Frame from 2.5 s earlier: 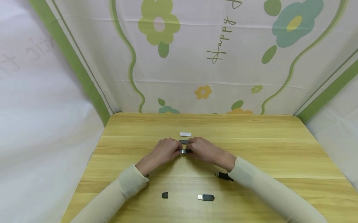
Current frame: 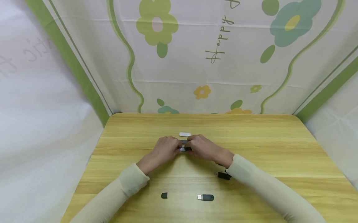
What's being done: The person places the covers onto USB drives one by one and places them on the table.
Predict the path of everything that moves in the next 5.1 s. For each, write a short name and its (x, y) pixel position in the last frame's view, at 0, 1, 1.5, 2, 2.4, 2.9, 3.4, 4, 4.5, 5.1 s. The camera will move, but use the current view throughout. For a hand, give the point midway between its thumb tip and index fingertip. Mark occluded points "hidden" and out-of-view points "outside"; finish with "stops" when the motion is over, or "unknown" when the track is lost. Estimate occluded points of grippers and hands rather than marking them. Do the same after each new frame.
left hand: (180, 151) (180, 155) (178, 154) (167, 151) (153, 152) (146, 161) (144, 165) (144, 164) (147, 163) (151, 162)
right hand: (186, 153) (188, 155) (188, 155) (196, 156) (208, 158) (219, 164) (224, 166) (225, 166) (224, 166) (219, 165)

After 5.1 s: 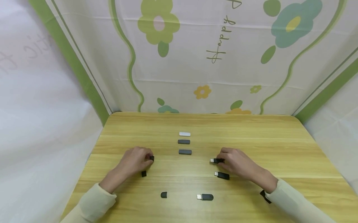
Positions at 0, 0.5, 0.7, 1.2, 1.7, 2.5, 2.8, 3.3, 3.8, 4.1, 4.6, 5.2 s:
black USB drive with end loop: (218, 161) (213, 160) (210, 161) (203, 162) (197, 163) (188, 161) stops
black square USB cap: (152, 159) (156, 159) (159, 159) (164, 159) (169, 159) (176, 161) (178, 160) (178, 161) stops
left hand: (151, 161) (156, 162) (159, 162) (164, 162) (168, 162) (176, 165) (177, 165) (178, 165) (179, 166) (179, 166) (180, 164) (181, 163)
right hand: (219, 165) (214, 164) (211, 165) (204, 166) (198, 167) (190, 165) (188, 165) stops

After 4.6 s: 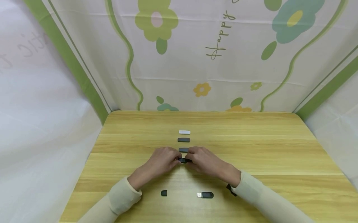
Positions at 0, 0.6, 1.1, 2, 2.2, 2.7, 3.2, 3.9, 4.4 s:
left hand: (180, 163) (181, 161) (181, 163) (179, 166) (178, 166) (168, 162) (154, 163) (142, 176) (141, 176)
right hand: (187, 165) (187, 163) (187, 164) (188, 167) (188, 166) (196, 162) (211, 166) (221, 175) (222, 177)

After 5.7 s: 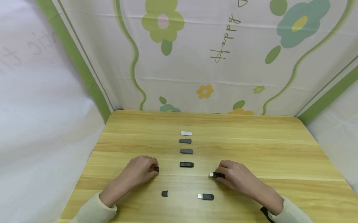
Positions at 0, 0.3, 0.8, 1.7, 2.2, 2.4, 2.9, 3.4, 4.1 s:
black rectangular USB drive: (217, 175) (213, 176) (206, 175) (196, 176) (193, 177) (192, 177) stops
black square USB cap: (157, 169) (162, 169) (169, 171) (181, 173) (184, 176) stops
left hand: (155, 173) (161, 173) (168, 175) (181, 176) (184, 178) stops
right hand: (217, 179) (213, 180) (206, 179) (197, 179) (193, 180) (193, 180) (191, 180) stops

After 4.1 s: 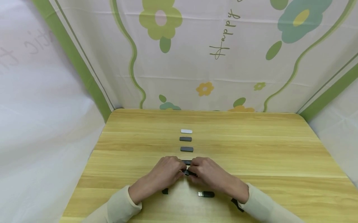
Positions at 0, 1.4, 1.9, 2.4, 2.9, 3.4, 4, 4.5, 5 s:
dark rounded USB drive: (206, 194) (206, 194) (206, 194) (206, 194) (206, 194) (206, 194) (206, 191) (205, 192) (201, 189)
dark rounded USB cap: (165, 191) (165, 191) (165, 191) (165, 191) (165, 191) (165, 190) (165, 189) (169, 187) (174, 187)
left hand: (184, 175) (179, 178) (178, 179) (173, 181) (169, 184) (165, 194) (165, 195) (168, 191) (173, 191)
right hand: (190, 176) (191, 178) (192, 178) (201, 181) (203, 192) (204, 196) (204, 194) (204, 194) (200, 192)

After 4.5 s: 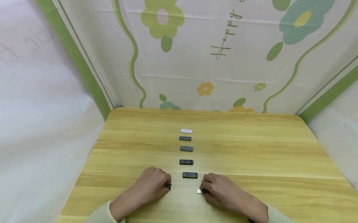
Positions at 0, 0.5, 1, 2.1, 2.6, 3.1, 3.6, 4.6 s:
dark rounded USB drive: (205, 191) (201, 189) (194, 187) (192, 188) stops
dark rounded USB cap: (168, 186) (173, 187) (178, 186) (181, 187) stops
left hand: (168, 190) (173, 190) (178, 189) (182, 189) stops
right hand: (203, 194) (200, 192) (193, 190) (190, 191) stops

